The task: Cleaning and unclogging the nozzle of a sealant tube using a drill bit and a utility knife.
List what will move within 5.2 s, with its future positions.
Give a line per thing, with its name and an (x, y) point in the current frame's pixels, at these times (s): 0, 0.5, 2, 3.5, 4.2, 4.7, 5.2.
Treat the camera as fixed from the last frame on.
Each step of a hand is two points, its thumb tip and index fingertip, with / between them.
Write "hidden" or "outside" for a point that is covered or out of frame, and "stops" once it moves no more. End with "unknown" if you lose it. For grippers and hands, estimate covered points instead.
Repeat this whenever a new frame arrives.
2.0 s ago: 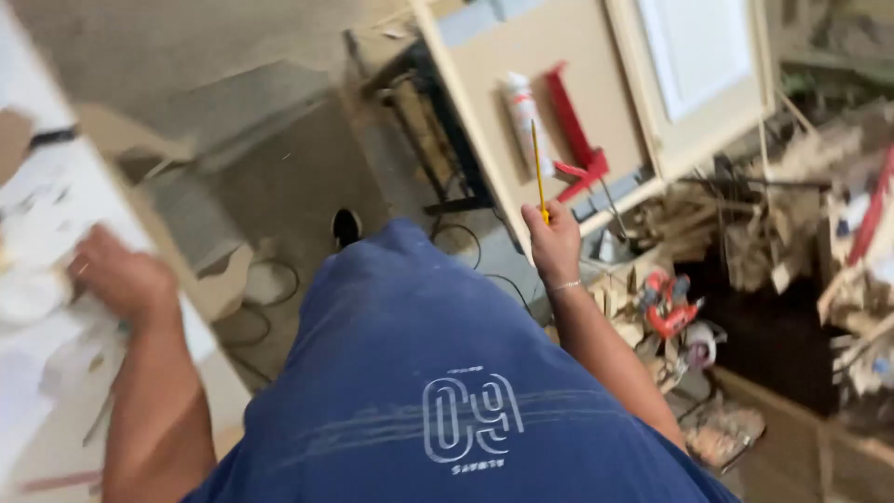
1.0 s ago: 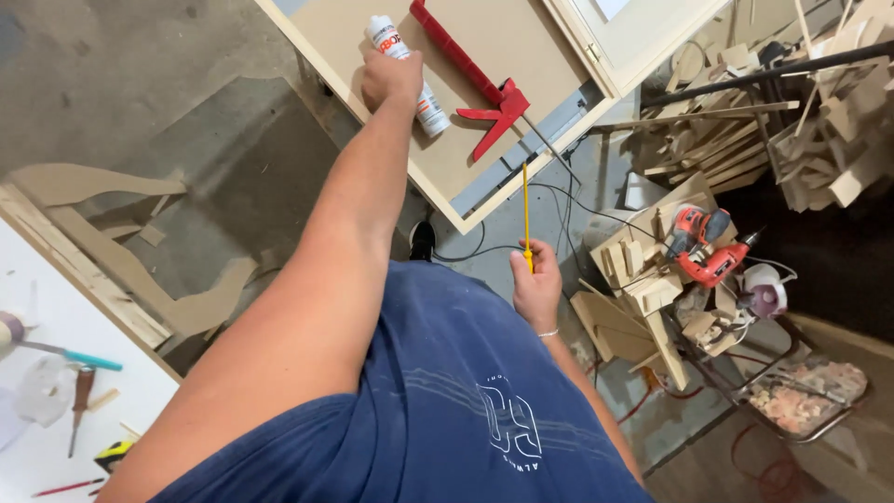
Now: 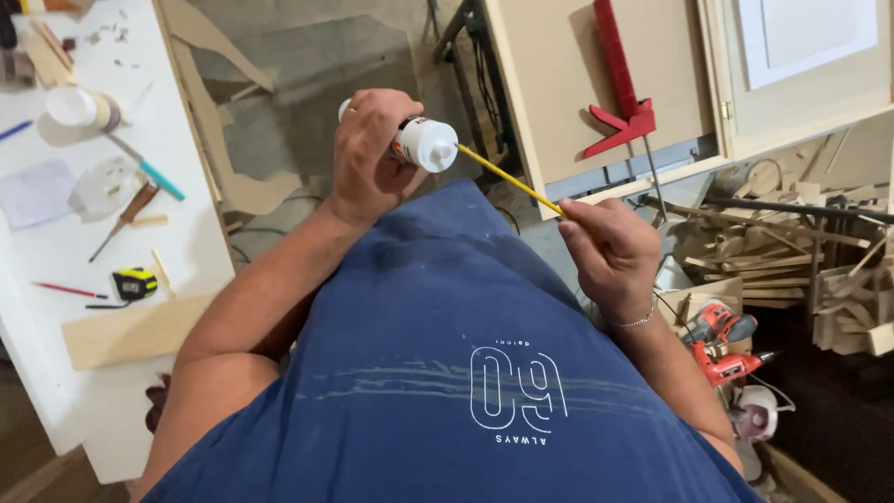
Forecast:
white sealant tube: (398, 133) (325, 135) (339, 144) (206, 149) (115, 21) (98, 20) (263, 42)
thin yellow screwdriver: (531, 193) (489, 200) (512, 227) (406, 93) (324, 33) (315, 13) (407, 74)
left hand: (437, 143)/(420, 112) (389, 140)/(365, 111) (381, 158)/(397, 149) (270, 133)/(245, 118) outside outside/(114, 15) (326, 51)/(318, 47)
right hand: (564, 221)/(565, 203) (521, 225)/(522, 207) (547, 240)/(540, 224) (445, 110)/(426, 121) (350, 43)/(354, 64) (346, 28)/(342, 46) (426, 98)/(422, 102)

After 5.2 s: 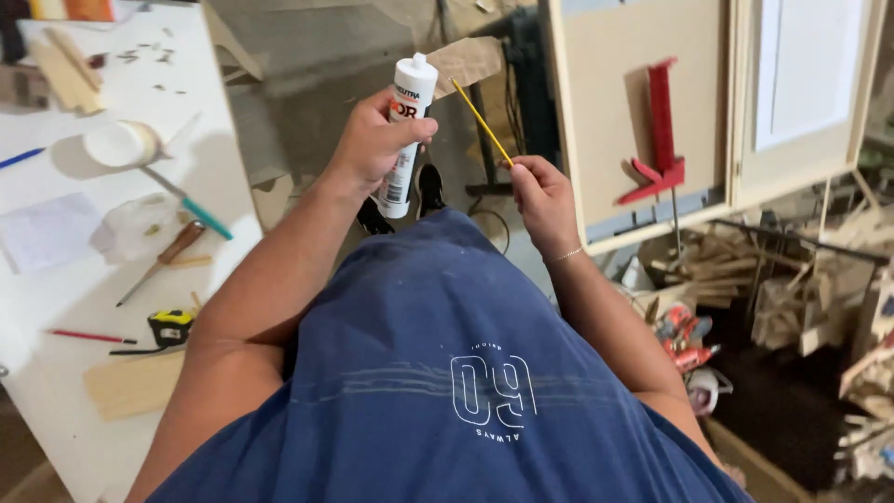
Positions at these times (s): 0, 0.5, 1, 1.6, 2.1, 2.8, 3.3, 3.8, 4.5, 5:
white sealant tube: (404, 137) (525, 175) (556, 188) (566, 179) (592, 175) (602, 178) (605, 180) (606, 183) (579, 182) (575, 211)
thin yellow screwdriver: (496, 142) (603, 202) (614, 204) (624, 203) (663, 222) (689, 237) (693, 240) (688, 245) (686, 253) (685, 271)
scrap of brown paper: (465, 63) (603, 144) (639, 158) (657, 152) (708, 161) (708, 161) (708, 161) (708, 161) hidden hidden
left hand: (434, 126)/(424, 120) (554, 166)/(557, 143) (582, 182)/(583, 163) (591, 173)/(581, 166) (599, 192)/(602, 171) (610, 191)/(624, 178) (614, 192)/(626, 180) (617, 199)/(630, 182) (590, 199)/(607, 185) (582, 235)/(603, 225)
right hand: (515, 168)/(507, 170) (611, 224)/(611, 217) (630, 223)/(620, 238) (638, 223)/(627, 222) (676, 242)/(673, 234) (710, 252)/(713, 246) (714, 253)/(718, 248) (707, 258)/(710, 251) (709, 270)/(708, 266) (710, 282)/(707, 276)

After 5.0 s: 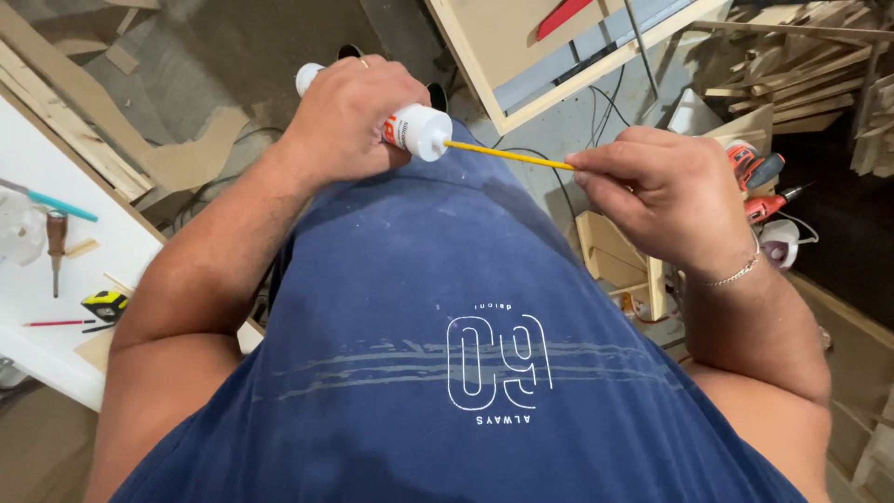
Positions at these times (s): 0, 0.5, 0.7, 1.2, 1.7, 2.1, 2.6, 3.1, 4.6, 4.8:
white sealant tube: (374, 110) (385, 130) (385, 126) (388, 118) (384, 119) (382, 125) (385, 139) (372, 144) (396, 147) (396, 141)
thin yellow screwdriver: (541, 162) (543, 164) (541, 164) (542, 137) (535, 135) (538, 142) (547, 150) (539, 168) (554, 168) (554, 146)
left hand: (404, 140)/(423, 118) (414, 146)/(423, 124) (412, 144)/(418, 122) (416, 148)/(411, 111) (415, 149)/(401, 118) (410, 144)/(397, 118) (412, 167)/(407, 139) (403, 168)/(401, 142) (437, 161)/(434, 130) (421, 152)/(430, 129)
right hand: (579, 172)/(573, 164) (585, 172)/(577, 162) (580, 175)/(571, 160) (582, 156)/(573, 142) (572, 148)/(571, 137) (577, 147)/(576, 148) (590, 144)/(577, 151) (576, 171)/(569, 173) (598, 169)/(583, 159) (595, 157)/(583, 142)

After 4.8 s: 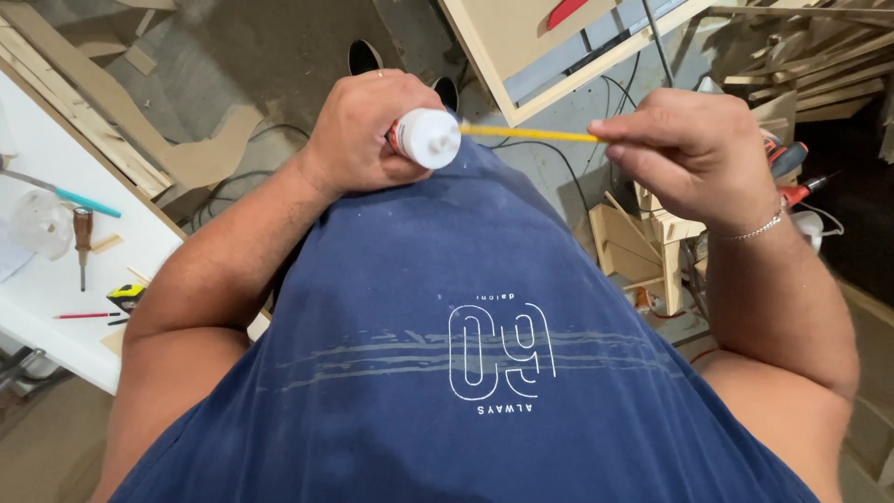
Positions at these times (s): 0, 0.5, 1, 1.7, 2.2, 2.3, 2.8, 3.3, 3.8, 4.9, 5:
white sealant tube: (405, 133) (393, 116) (390, 107) (399, 133) (377, 109) (375, 109) (378, 123) (395, 133) (404, 129) (218, 226) (187, 237)
thin yellow screwdriver: (564, 136) (553, 125) (543, 134) (564, 151) (545, 139) (543, 141) (562, 167) (583, 166) (589, 131) outside outside
left hand: (430, 143)/(439, 120) (428, 121)/(416, 94) (431, 116)/(413, 88) (437, 142)/(437, 117) (421, 114)/(408, 83) (419, 114)/(409, 85) (425, 148)/(428, 120) (430, 154)/(445, 142) (436, 149)/(441, 120) (242, 215)/(197, 208) (214, 222)/(170, 221)
right hand: (607, 146)/(594, 131) (604, 138)/(592, 124) (591, 146)/(573, 141) (627, 140)/(600, 150) (600, 165)/(574, 147) (597, 163)/(573, 150) (617, 163)/(594, 165) (642, 161)/(619, 153) (633, 136)/(623, 120) outside outside

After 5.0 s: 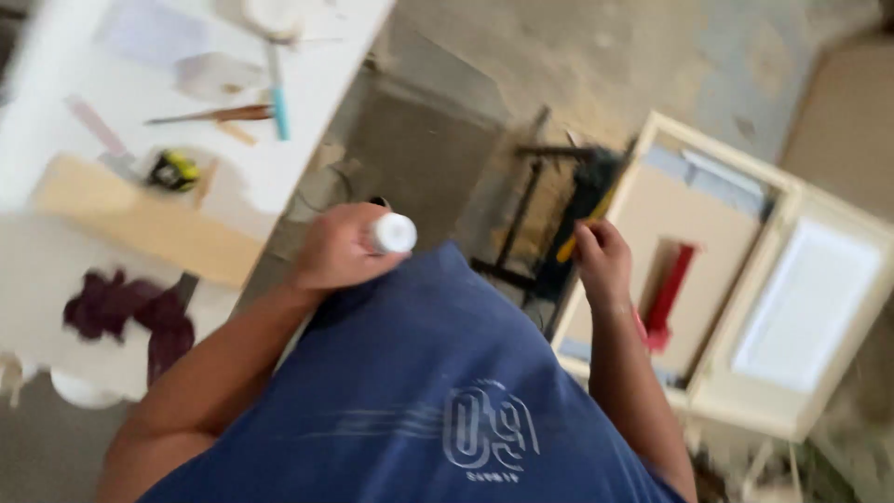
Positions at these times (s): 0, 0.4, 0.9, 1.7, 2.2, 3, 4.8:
white sealant tube: (380, 235) (331, 167) (377, 119) outside outside outside outside
thin yellow screwdriver: (595, 215) (599, 309) (583, 330) hidden hidden hidden hidden
left hand: (405, 247)/(390, 220) (359, 184)/(344, 156) (400, 142)/(394, 103) outside outside outside outside
right hand: (580, 226)/(578, 229) (581, 332)/(579, 336) (590, 333)/(589, 344) outside outside outside outside

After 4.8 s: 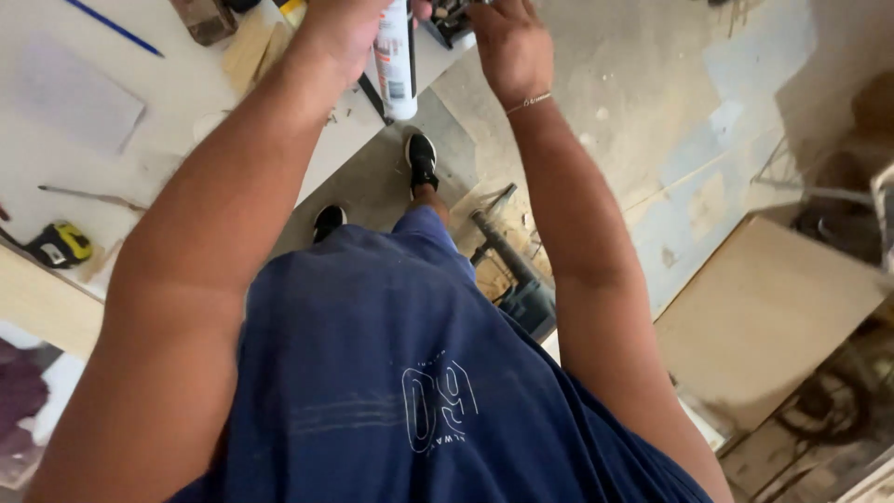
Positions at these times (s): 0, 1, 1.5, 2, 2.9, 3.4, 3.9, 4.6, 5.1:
white sealant tube: (395, 42) (409, 34) (392, 242) (368, 402) outside outside outside outside outside
clear-lidded organizer case with orange latches: (450, 17) outside hidden hidden hidden hidden hidden hidden hidden
black drill bit: hidden (474, 62) (455, 305) outside outside outside outside outside outside
left hand: outside (442, 62)/(434, 8) (417, 257)/(416, 234) (404, 442)/(406, 406) outside outside outside outside outside
right hand: (481, 26)/(479, 27) (479, 62)/(480, 64) (470, 321)/(465, 304) outside outside outside outside outside outside

